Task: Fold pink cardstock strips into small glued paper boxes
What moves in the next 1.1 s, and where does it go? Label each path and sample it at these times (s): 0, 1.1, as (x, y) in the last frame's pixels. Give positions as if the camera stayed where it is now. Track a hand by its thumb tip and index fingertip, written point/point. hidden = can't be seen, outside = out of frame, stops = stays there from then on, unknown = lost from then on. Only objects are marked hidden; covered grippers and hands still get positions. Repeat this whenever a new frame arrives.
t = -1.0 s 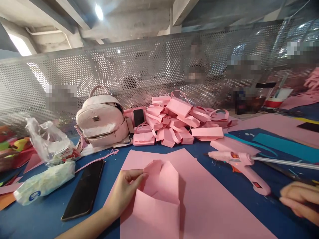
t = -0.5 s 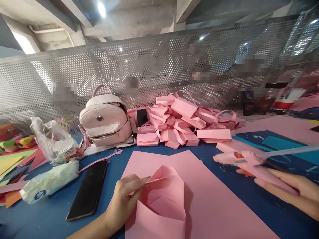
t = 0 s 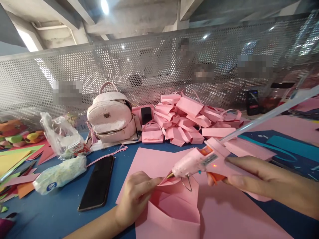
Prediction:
pink hot glue gun: (209, 161) (201, 166)
right hand: (219, 170)/(209, 161) (210, 180)/(201, 166)

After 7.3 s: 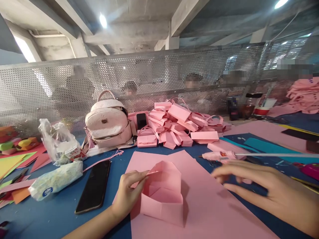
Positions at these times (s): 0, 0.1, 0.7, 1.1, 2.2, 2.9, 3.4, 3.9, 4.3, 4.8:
open pink paper box: (162, 193) (162, 190) (161, 186) (159, 182) (150, 180) (149, 181) (149, 183) (150, 182) (149, 183) (147, 183)
left hand: (146, 176)/(153, 173) (146, 175)/(153, 172) (145, 174)/(153, 173) (148, 171)/(151, 171) (146, 172)/(147, 175) (148, 176)/(147, 178) (151, 178)/(149, 179) stops
right hand: (211, 181)/(203, 172) (198, 179)/(188, 163) (155, 160)/(156, 161) (154, 159)/(158, 162) (160, 169)/(160, 170) (159, 174)/(160, 175) (158, 176)/(159, 178) (157, 174)/(159, 175) (157, 175)/(159, 176) (156, 176)/(159, 178)

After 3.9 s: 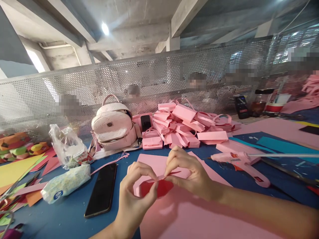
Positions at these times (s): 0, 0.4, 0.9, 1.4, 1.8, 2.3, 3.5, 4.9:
open pink paper box: (158, 186) (158, 187) (155, 187) (154, 188) (154, 187) (154, 186) (156, 179) (157, 178)
left hand: (157, 179)/(156, 182) (158, 181)/(158, 183) (159, 180)/(159, 183) (161, 181)/(160, 183) (161, 181)/(161, 184) (163, 182)/(160, 182) (142, 158)/(140, 160) (146, 166)/(148, 173)
right hand: (165, 178)/(167, 179) (166, 179)/(167, 180) (164, 180)/(168, 182) (164, 181)/(166, 183) (164, 181)/(167, 183) (164, 180)/(167, 182) (166, 167)/(168, 171) (165, 168)/(167, 172)

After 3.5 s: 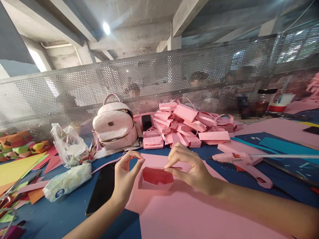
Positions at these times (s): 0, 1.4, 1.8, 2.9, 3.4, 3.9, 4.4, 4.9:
open pink paper box: (157, 179) (158, 177) (158, 179) (157, 178) (159, 178) (158, 185) (145, 184) (147, 187)
left hand: (143, 158)/(141, 160) (147, 166)/(149, 172) (155, 172)/(151, 180) unknown
right hand: (167, 167)/(170, 170) (166, 168)/(168, 171) (166, 171)/(168, 174) (168, 166)/(170, 169) (167, 168)/(170, 170) (167, 174)/(170, 176) (169, 174)/(169, 178) (168, 176)/(169, 179)

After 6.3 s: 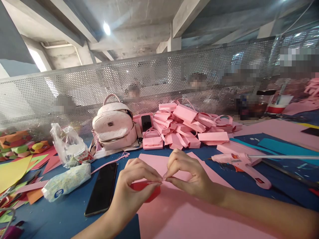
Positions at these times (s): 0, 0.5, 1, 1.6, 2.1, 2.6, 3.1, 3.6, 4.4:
open pink paper box: (146, 187) (147, 188) (161, 173) (144, 158) (138, 158) (135, 153) (134, 150) stops
pink cardstock sheet: (199, 216) (199, 216) (199, 216) (199, 216) (199, 216) (199, 216) (210, 219) outside hidden
left hand: (161, 179)/(162, 185) (162, 181)/(164, 185) (157, 168)/(160, 179) (135, 153)/(135, 155) (135, 153)/(135, 151) (128, 148)/(127, 142) (148, 167)/(153, 162) (155, 176)/(155, 178) outside
right hand: (166, 178)/(167, 181) (166, 179)/(168, 183) (168, 154)/(171, 158) (166, 147)/(171, 156) (170, 168)/(166, 163) (176, 178)/(174, 165) (173, 172)/(169, 174) (185, 167)/(177, 167) (198, 148)/(191, 147)

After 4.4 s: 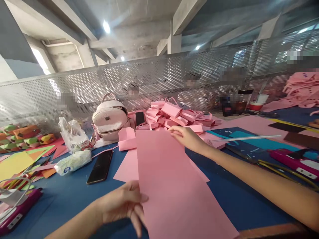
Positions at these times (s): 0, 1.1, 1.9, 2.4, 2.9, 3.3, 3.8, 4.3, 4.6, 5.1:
pink cardstock sheet: (169, 186) (132, 130) (162, 192) (154, 176) (150, 156) (150, 151) (146, 148) (147, 150) (149, 153) (151, 155)
left hand: (149, 199)/(157, 196) (129, 153)/(127, 157) (136, 169)/(134, 155) (142, 163)/(145, 153) (141, 160)/(146, 156) (142, 160)/(147, 156) (149, 173)/(149, 152) (148, 177)/(149, 156) (147, 177)/(150, 162) (147, 175)/(151, 163)
right hand: (171, 134)/(167, 133) (170, 126)/(167, 114) (165, 152)/(163, 135) (168, 158)/(162, 144) (161, 150)/(158, 152) (166, 154)/(156, 153) (159, 157)/(151, 154) (158, 161)/(151, 152) (160, 170)/(152, 153) (161, 173)/(154, 156)

